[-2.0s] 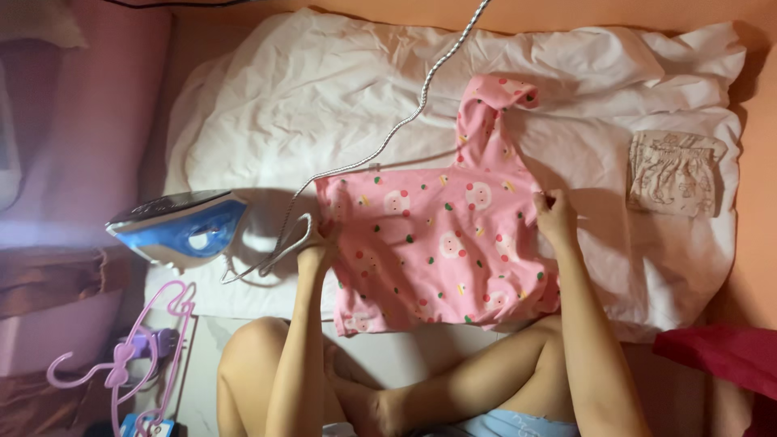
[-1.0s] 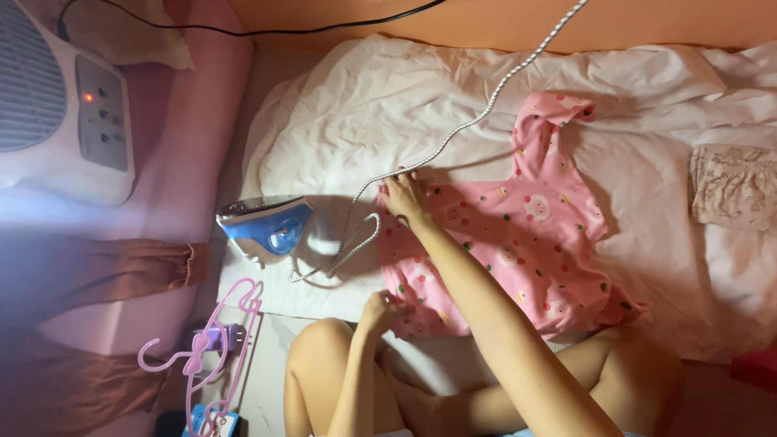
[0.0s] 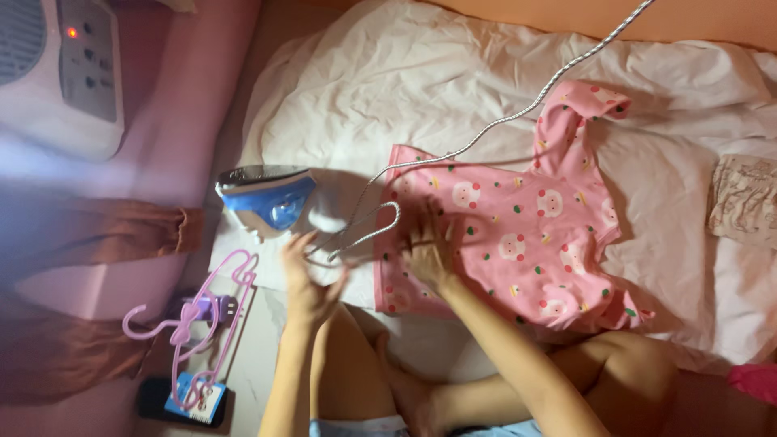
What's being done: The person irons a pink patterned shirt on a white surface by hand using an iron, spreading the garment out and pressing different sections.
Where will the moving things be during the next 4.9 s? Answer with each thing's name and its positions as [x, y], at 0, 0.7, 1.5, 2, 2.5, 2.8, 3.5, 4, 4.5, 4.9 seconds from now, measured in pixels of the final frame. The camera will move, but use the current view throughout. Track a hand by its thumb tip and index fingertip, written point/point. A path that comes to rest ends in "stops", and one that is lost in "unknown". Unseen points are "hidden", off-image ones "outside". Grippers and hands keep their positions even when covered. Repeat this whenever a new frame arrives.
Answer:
pink patterned shirt: [504, 237] [500, 247] [500, 247] [496, 258] [496, 264] [492, 264] [503, 261] [501, 262] stops
blue and white corded iron: [268, 202] [259, 210] [278, 171] [380, 201] [408, 202] [437, 203] [560, 213] [414, 213] [568, 229] [427, 212]
left hand: [345, 268]/[311, 235] [288, 254]/[283, 251] [282, 190]/[260, 178] [398, 206]/[395, 174] [416, 220]/[431, 195] [444, 223]/[464, 196] [600, 230]/[611, 206] [430, 226]/[435, 194] [618, 236]/[624, 218] [443, 216]/[450, 189]
right hand: [403, 241]/[408, 209] [386, 319]/[386, 300] [482, 273]/[486, 259] [617, 223]/[621, 235] [621, 234]/[621, 236] [619, 239]/[621, 242] [626, 250]/[625, 250] [633, 251]/[632, 248] [627, 254]/[627, 252] [624, 250]/[629, 252]

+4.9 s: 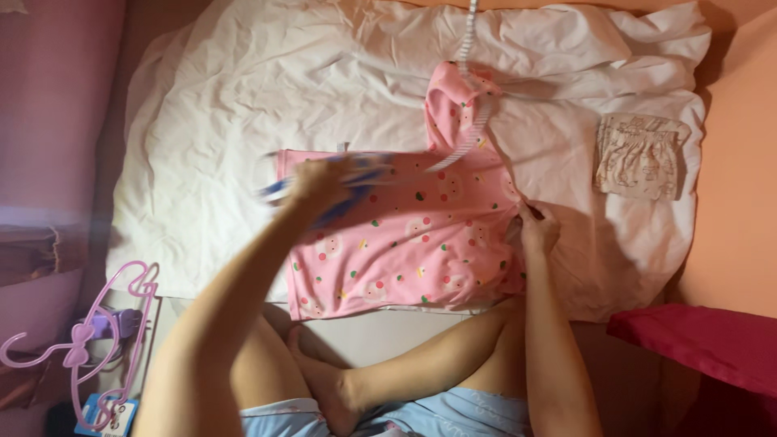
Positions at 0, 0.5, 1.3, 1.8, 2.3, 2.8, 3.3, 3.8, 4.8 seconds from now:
pink patterned shirt: [410, 228] [407, 231] [404, 227] [397, 224] [391, 220] [395, 222] [406, 227] [397, 229] [407, 215]
blue and white corded iron: [328, 188] [300, 209] [427, 208] [460, 185] [466, 202] [445, 213] [278, 204] [120, 169] [122, 195]
left hand: [344, 190]/[347, 163] [313, 215]/[321, 188] [448, 224]/[463, 206] [495, 174]/[499, 164] [512, 213]/[512, 188] [475, 220]/[492, 207] [291, 201]/[284, 167] [128, 179]/[94, 186] [295, 261]/[257, 244]
right hand: [522, 203]/[528, 203] [509, 206]/[517, 216] [514, 244]/[517, 252] [513, 243]/[515, 249] [500, 264]/[505, 270] [504, 265]/[513, 275] [508, 261]/[526, 254] [393, 185]/[417, 156] [479, 129]/[498, 114]

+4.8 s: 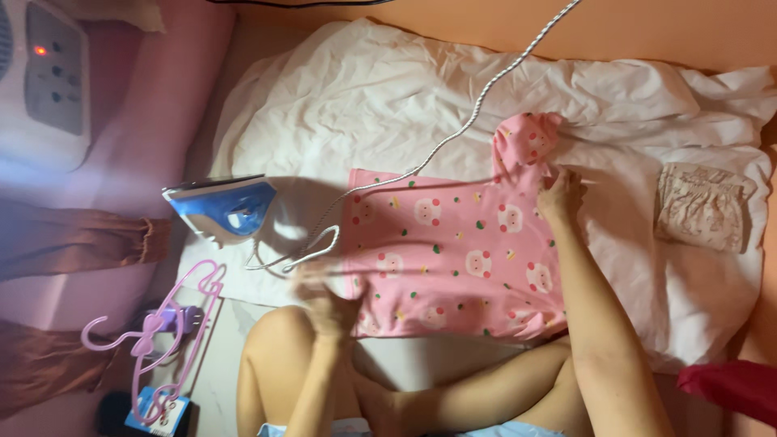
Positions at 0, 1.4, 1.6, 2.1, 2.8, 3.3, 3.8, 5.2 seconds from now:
pink patterned shirt: [461, 252] [487, 193] [489, 186] [483, 194] [489, 195] [479, 186] [488, 193] [485, 200]
blue and white corded iron: [225, 210] [225, 210] [225, 210] [225, 210] [225, 210] [217, 196] [223, 201] [368, 247]
left hand: [365, 282]/[338, 262] [378, 234]/[365, 226] [364, 229]/[357, 229] [301, 257]/[288, 256] [323, 198]/[313, 188] [228, 230]/[235, 225] [231, 206]/[191, 219] [387, 252]/[399, 226]
right hand: [541, 179]/[560, 167] [539, 253]/[568, 253] [542, 265]/[549, 271] [544, 261]/[551, 267] [535, 275]/[538, 276] [521, 273]/[527, 265] [551, 258]/[553, 276] [584, 266]/[587, 275]

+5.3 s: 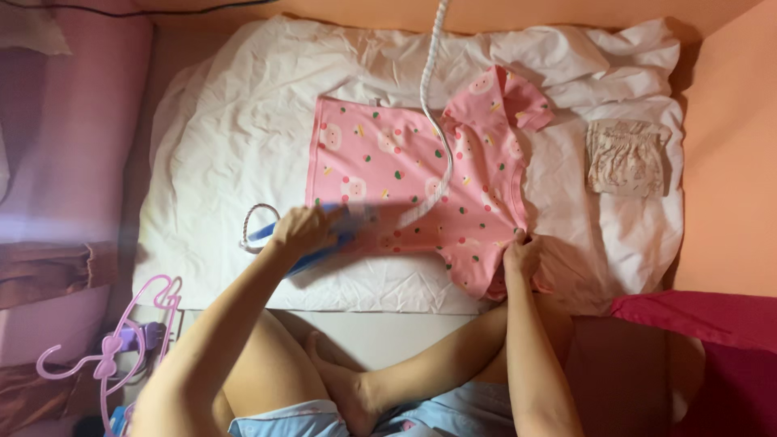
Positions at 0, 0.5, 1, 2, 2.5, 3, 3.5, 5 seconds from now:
blue and white corded iron: [310, 235] [363, 219] [446, 212] [336, 225] [436, 203] [313, 218] [431, 225] [332, 230]
left hand: [335, 235]/[342, 203] [379, 219]/[392, 198] [484, 229]/[498, 215] [348, 240]/[362, 215] [474, 213]/[485, 193] [327, 220]/[328, 186] [454, 237]/[468, 229] [341, 237]/[354, 206]
right hand: [521, 226]/[528, 235] [518, 232]/[519, 239] [506, 249]/[519, 246] [520, 221]/[523, 229] [530, 225]/[533, 226] [515, 235]/[525, 246] [473, 279]/[482, 282] [480, 269]/[498, 258]

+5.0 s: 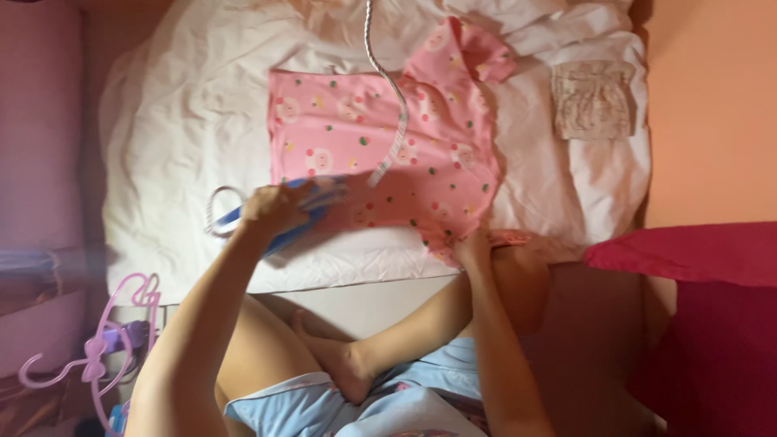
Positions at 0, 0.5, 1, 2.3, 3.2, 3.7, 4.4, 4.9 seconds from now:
pink patterned shirt: [391, 152] [389, 144] [389, 144] [338, 116] [446, 21] [464, 40] [464, 88] [450, 144]
blue and white corded iron: [285, 211] [117, 192] [116, 242] [90, 228] stops
left hand: [305, 217]/[313, 184] [121, 194]/[67, 187] [128, 231]/[85, 255] [390, 192]/[312, 177] [129, 88]/[136, 71] [111, 108]/[97, 65] [227, 159]/[217, 148] [311, 198]/[310, 205]
right hand: [454, 229]/[472, 216] [367, 196]/[382, 168] [363, 193]/[378, 162] [379, 91]/[387, 117] outside outside [592, 40]/[589, 23] [494, 180]/[483, 174]

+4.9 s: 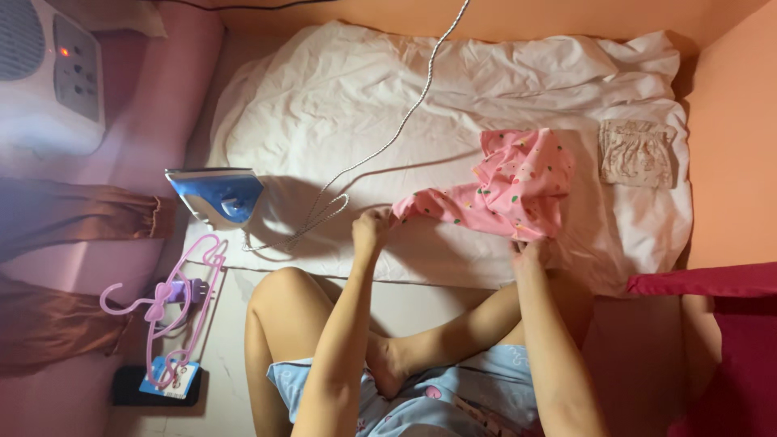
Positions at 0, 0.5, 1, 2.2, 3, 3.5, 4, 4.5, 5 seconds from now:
pink patterned shirt: [507, 192] [506, 191] [505, 194] [489, 190] [487, 182] stops
blue and white corded iron: [218, 197] [218, 197] [218, 197] [218, 197] [218, 197] [218, 197] [218, 197] [211, 191] [241, 166]
left hand: [387, 211]/[383, 218] [410, 218]/[406, 227] [368, 208]/[366, 212] [352, 187]/[350, 191] [340, 170]/[343, 180] [356, 222]/[351, 207] [324, 207]/[318, 201] [211, 189]/[190, 210] [253, 178]/[217, 172]
right hand: [545, 226]/[535, 221] [523, 224]/[531, 226] [519, 223]/[526, 232] [458, 211]/[466, 188] [466, 198]/[468, 187] [450, 207]/[456, 183] [445, 213]/[450, 189] [441, 210]/[445, 186] [481, 197]/[478, 189]

